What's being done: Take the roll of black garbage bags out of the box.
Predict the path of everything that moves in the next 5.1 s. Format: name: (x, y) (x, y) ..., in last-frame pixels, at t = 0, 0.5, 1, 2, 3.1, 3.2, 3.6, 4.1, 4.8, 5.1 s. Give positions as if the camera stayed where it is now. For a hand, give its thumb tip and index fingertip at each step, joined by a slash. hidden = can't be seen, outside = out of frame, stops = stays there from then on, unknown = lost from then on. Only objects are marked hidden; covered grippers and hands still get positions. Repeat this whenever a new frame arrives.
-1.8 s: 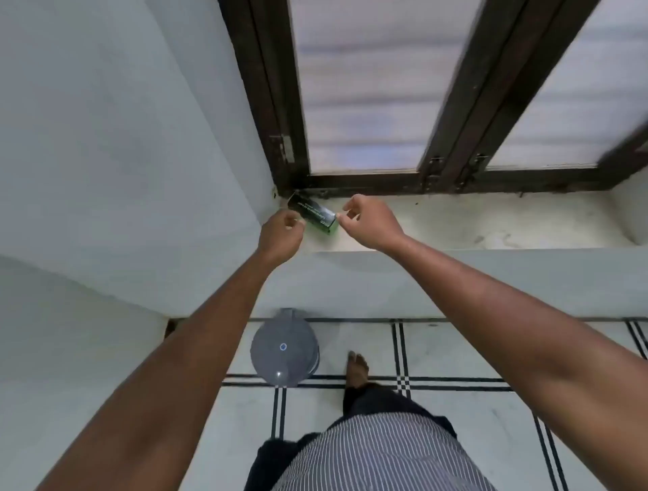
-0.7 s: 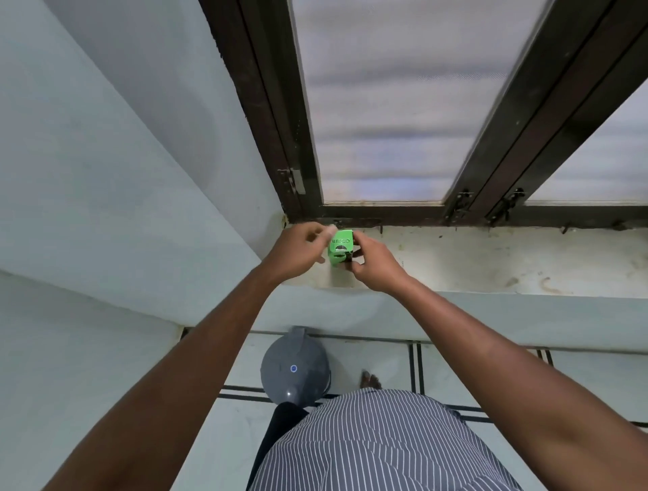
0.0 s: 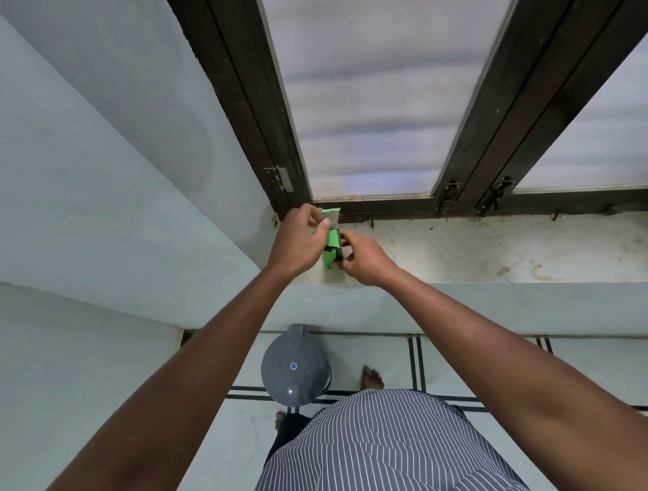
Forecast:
green and black cardboard box: (332, 243) (334, 246) (336, 249) (337, 267) (353, 277) stops
roll of black garbage bags: hidden (330, 240) (335, 241) (330, 250) (320, 239) (316, 239) (296, 245) (317, 247) (281, 253) (282, 248)
single black garbage bag: hidden hidden hidden hidden hidden hidden (340, 241) (356, 266) (386, 255) (387, 259)
left hand: (325, 220)/(320, 219) (320, 243)/(325, 239) (323, 247)/(323, 242) (337, 255)/(325, 238) (315, 207)/(319, 214) (333, 222)/(335, 229) (321, 232)/(315, 228) (344, 251)/(328, 233) (300, 227)/(306, 228) (292, 215)/(314, 221)
right hand: (336, 262)/(333, 238) (340, 243)/(337, 247) (352, 225)/(351, 211) (329, 265)/(331, 229) (336, 228)/(333, 235) (344, 226)/(338, 236) (369, 233)/(368, 240) (338, 197)/(328, 219) (321, 216)/(351, 201) (303, 212)/(333, 238)

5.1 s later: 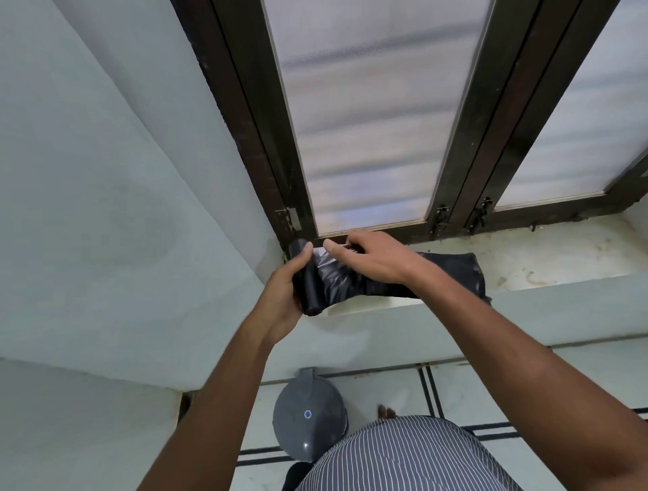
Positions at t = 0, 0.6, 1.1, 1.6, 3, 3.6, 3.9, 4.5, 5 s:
roll of black garbage bags: (307, 277) (312, 279) (318, 274) (324, 277) (337, 277) (346, 283) (344, 279) (329, 278) (336, 280)
single black garbage bag: (405, 275) (427, 253) (393, 279) (406, 274) (423, 291) (437, 283) (432, 291) (419, 294) (416, 294)
left hand: (314, 245)/(332, 250) (322, 254)/(334, 257) (329, 252)/(343, 253) (328, 253)/(340, 256) (335, 259)/(342, 263) (352, 267)/(354, 263) (347, 261)/(348, 262) (333, 261)/(335, 263) (339, 267)/(343, 268)
right hand: (325, 242)/(351, 264) (350, 245)/(370, 235) (350, 258)/(377, 260) (358, 260)/(396, 265) (359, 272)/(380, 270) (365, 265)/(379, 272) (360, 261)/(370, 271) (352, 262)/(369, 274) (357, 267)/(372, 275)

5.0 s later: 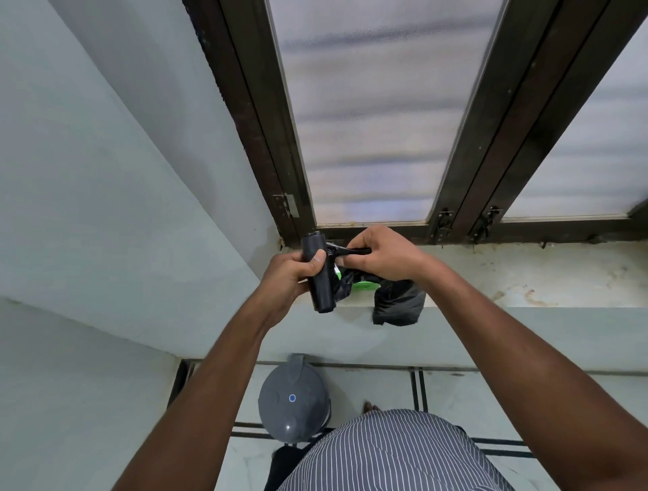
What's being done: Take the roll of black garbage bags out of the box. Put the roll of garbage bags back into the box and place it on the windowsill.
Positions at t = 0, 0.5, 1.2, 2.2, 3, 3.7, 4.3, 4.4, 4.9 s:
green and black cardboard box: (358, 282) (358, 282) (358, 282) (358, 282) (358, 282) (358, 282) (338, 250) (343, 251) (356, 253)
roll of black garbage bags: (319, 271) (311, 252) (322, 251) (367, 270) (344, 267) (346, 260) (306, 235) (299, 240) (336, 237)
single black garbage bag: (395, 296) (398, 288) (391, 291) (466, 207) (457, 265) (449, 263) stops
left hand: (323, 258)/(328, 260) (312, 238)/(319, 237) (323, 238)/(333, 239) (370, 257)/(377, 260) (352, 252)/(354, 254) (341, 262)/(332, 253) (300, 231)/(290, 232) (300, 234)/(286, 235) (338, 235)/(323, 224)
right hand: (341, 260)/(356, 271) (350, 236)/(355, 253) (344, 235)/(360, 251) (476, 147)/(468, 140) (393, 279)/(399, 252) (364, 267)/(363, 252) (333, 270)/(332, 241) (338, 272)/(340, 238) (343, 272)/(349, 244)

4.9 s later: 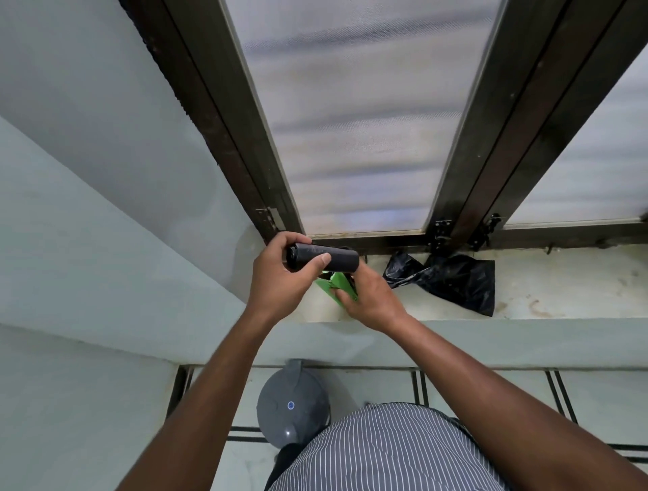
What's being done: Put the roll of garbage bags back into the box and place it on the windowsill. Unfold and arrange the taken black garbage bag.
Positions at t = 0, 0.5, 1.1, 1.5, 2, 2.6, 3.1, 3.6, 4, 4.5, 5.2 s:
green and black cardboard box: (340, 285) (339, 286) (341, 281) (335, 282) (331, 295) (332, 288) (337, 291) (330, 283) (298, 283) stops
roll of black garbage bags: (322, 258) (304, 257) (340, 265) hidden hidden hidden hidden hidden hidden hidden hidden
single black garbage bag: (447, 279) (447, 279) (447, 279) (447, 279) (447, 279) (447, 279) (447, 279) (447, 279) (447, 279) (447, 279) (430, 303)
left hand: (324, 257)/(307, 244) (305, 252)/(289, 240) (313, 265)/(292, 245) (326, 273)/(322, 264) (321, 288)/(334, 270) (343, 301)/(312, 262) (347, 305)/(326, 273) (317, 277)/(302, 277) (316, 302)/(321, 304) (397, 298)/(404, 300) (421, 323)/(408, 299)
right hand: (333, 289)/(339, 258) (334, 293)/(329, 259) (339, 284)/(349, 246) (328, 296)/(339, 269) (337, 278)/(337, 268) (336, 278)/(347, 272) (339, 292)/(350, 264) (333, 305)/(342, 276) (329, 300)/(337, 266) (412, 301)/(413, 300) (427, 312)/(423, 309)

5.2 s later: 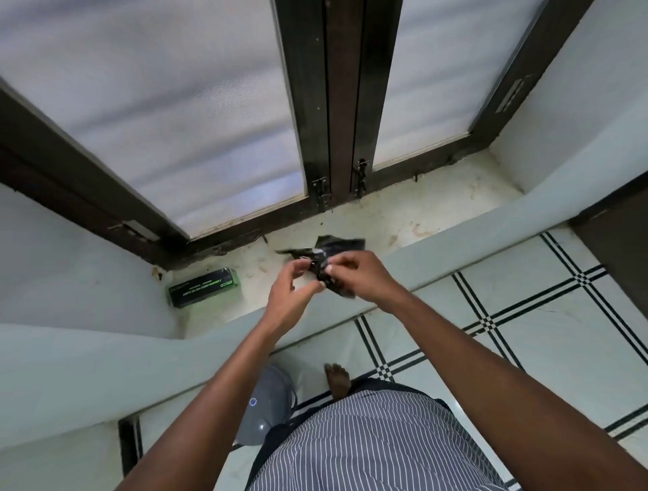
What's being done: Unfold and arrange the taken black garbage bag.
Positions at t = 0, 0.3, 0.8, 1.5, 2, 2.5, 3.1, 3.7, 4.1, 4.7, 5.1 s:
single black garbage bag: (326, 260) (307, 319) (202, 430) outside outside outside outside outside outside outside outside
left hand: (326, 281)/(312, 262) (309, 311)/(307, 310) (195, 419)/(187, 427) outside outside outside outside outside outside outside outside
right hand: (331, 269)/(327, 267) (309, 252)/(306, 256) (235, 442)/(245, 436) outside outside outside outside/(302, 478) outside outside/(265, 483) outside outside/(288, 454)

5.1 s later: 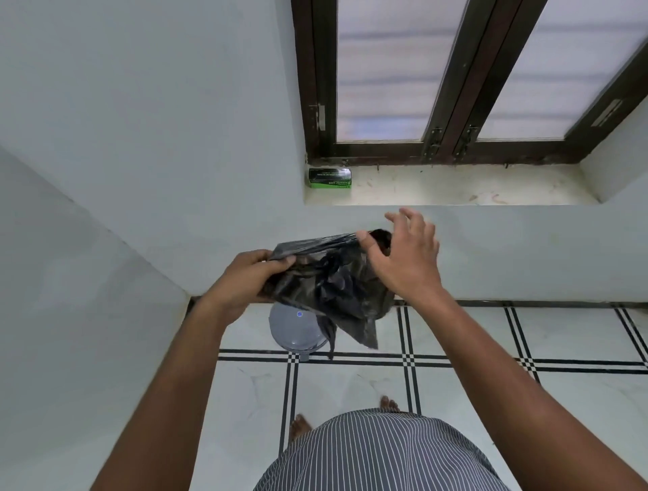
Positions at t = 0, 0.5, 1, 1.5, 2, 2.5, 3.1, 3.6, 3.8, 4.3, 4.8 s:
single black garbage bag: (330, 282) (325, 302) (320, 270) (310, 267) (321, 283) (319, 303) (337, 300) (319, 299) (315, 297) (298, 257) (305, 315)
left hand: (295, 260)/(294, 265) (294, 291)/(283, 282) (271, 261)/(278, 264) (246, 232)/(266, 236) (306, 283)/(289, 288) (291, 260)/(295, 263) (272, 267)/(273, 273) (255, 299)/(245, 302) (262, 278)/(255, 293) (233, 220)/(232, 210) (238, 281)/(229, 288)
right hand: (361, 232)/(387, 219) (377, 214)/(373, 234) (373, 240)/(385, 261) (362, 246)/(369, 266) (357, 212)/(346, 237) (333, 250)/(359, 201) (396, 253)/(399, 242) (387, 225)/(387, 245) (383, 246)/(400, 276) (377, 183)/(373, 171) (366, 266)/(383, 274)

